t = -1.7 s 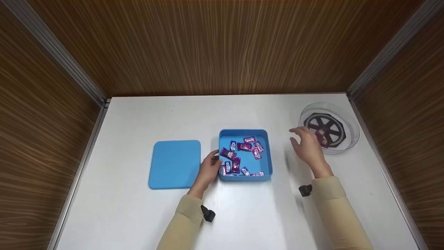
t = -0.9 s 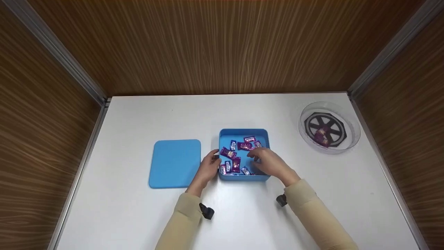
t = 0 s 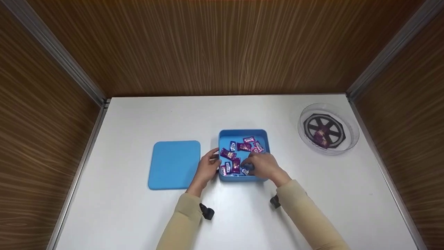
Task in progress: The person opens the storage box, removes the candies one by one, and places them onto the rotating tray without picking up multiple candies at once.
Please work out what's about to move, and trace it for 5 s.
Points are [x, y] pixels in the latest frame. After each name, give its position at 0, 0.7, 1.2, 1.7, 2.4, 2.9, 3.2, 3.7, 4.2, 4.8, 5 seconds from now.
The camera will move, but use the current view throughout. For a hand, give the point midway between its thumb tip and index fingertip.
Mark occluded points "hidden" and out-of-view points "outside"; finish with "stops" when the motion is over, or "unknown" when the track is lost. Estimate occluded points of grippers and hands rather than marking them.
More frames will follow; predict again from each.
small blue wrapped candy: [245, 172] [247, 170] [246, 169] [247, 163] [255, 155] [282, 146] [305, 139] [325, 135] [328, 137] [332, 138] [332, 138]
right hand: [248, 168] [250, 166] [249, 165] [250, 160] [260, 151] [287, 143] [311, 136] [331, 134] [331, 136] [295, 134] [275, 142]

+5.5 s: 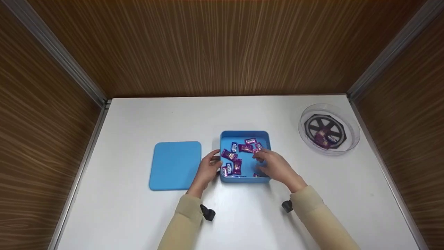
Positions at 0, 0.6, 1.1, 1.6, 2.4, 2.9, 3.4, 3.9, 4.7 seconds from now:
small pink wrapped candy: [257, 175] [257, 175] [254, 174] [253, 170] [253, 165] [251, 163] [251, 158] [266, 149] [307, 133]
right hand: [258, 161] [256, 168] [258, 166] [255, 167] [255, 163] [254, 161] [256, 157] [270, 148] [312, 131]

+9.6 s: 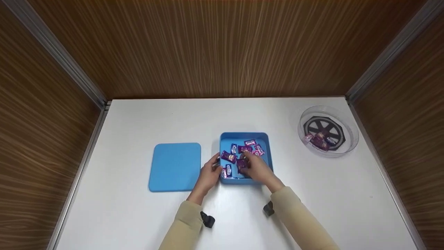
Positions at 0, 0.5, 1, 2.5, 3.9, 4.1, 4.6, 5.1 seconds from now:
dark purple wrapped candy: [242, 164] [243, 162] [242, 156] [327, 136] [330, 131] stops
right hand: [244, 161] [243, 161] [244, 153] [335, 135] [278, 139] [256, 152] [235, 161] [232, 157]

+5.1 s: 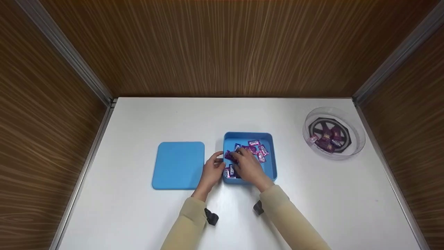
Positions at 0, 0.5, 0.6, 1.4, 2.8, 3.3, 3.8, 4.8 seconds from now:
dark purple wrapped candy: [230, 156] [232, 157] [234, 158] [237, 162] [237, 155] [256, 150] [295, 141] [323, 138]
small blue wrapped candy: [238, 147] [240, 148] [242, 149] hidden hidden [243, 156] stops
right hand: [236, 157] [238, 159] [240, 159] [242, 159] [243, 154] [264, 150] [306, 140] [335, 137]

